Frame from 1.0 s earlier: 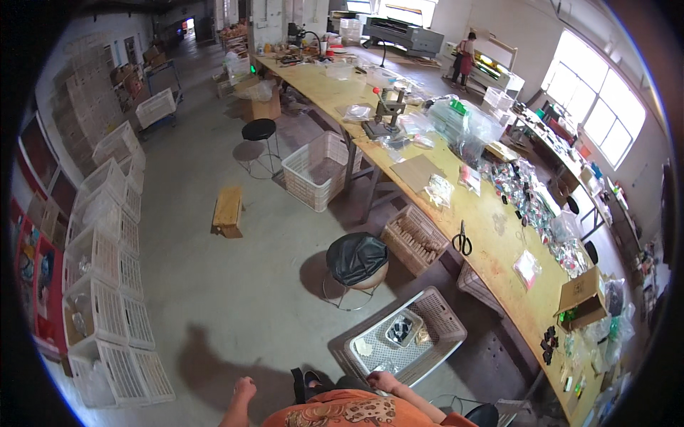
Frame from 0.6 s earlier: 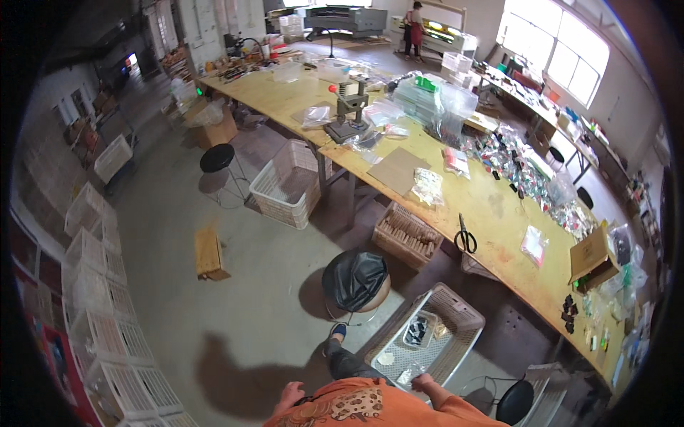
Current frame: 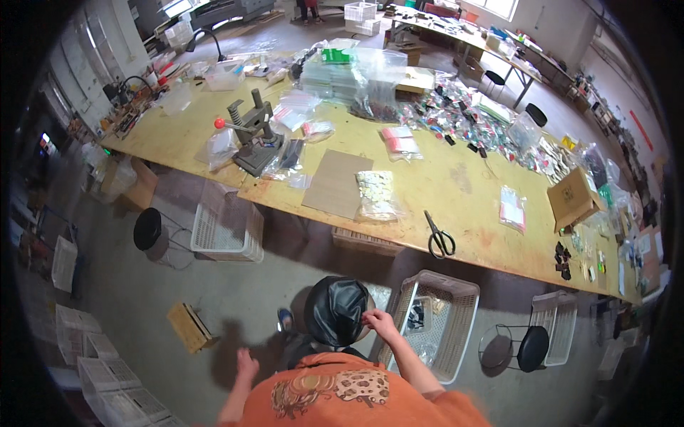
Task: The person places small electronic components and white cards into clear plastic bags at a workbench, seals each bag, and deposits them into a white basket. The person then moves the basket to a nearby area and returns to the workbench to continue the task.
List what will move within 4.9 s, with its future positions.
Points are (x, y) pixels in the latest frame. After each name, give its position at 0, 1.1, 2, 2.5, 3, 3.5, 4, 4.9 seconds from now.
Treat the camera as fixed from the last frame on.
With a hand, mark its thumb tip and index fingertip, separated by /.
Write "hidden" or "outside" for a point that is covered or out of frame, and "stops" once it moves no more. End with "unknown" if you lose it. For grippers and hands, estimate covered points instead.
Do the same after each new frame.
clear plastic bag of small zip bags: (219, 147) (223, 142) (282, 309) (258, 349) (250, 312) (257, 302) (254, 281) (236, 273)
left hand: (253, 359)/(246, 347) (235, 176)/(238, 166) (261, 325)/(274, 325) (270, 274)/(307, 310) (284, 305)/(290, 313) (284, 300)/(287, 308) (272, 279)/(279, 265) (252, 292)/(253, 289)
right hand: (368, 316)/(364, 318) (334, 360)/(333, 360) (306, 327)/(316, 318) (309, 354)/(321, 347) (311, 370)/(319, 365) (302, 357)/(310, 355) (300, 329)/(296, 329) (269, 299)/(265, 299)

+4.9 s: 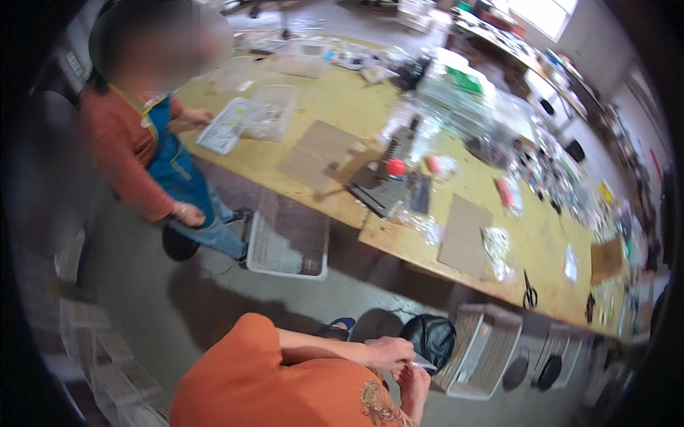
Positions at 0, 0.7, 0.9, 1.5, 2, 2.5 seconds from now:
clear plastic bag of small zip bags: (417, 362) (396, 375) (401, 377) (410, 391) outside (579, 353)
left hand: (403, 363)/(404, 360) (396, 375)/(391, 375) (398, 371)/(395, 369) (409, 389)/(409, 384) (461, 421)/(462, 419) (592, 343)/(592, 340)
right hand: (411, 363)/(405, 363) (401, 376)/(395, 379) (400, 378)/(395, 381) (402, 396)/(399, 400) outside outside

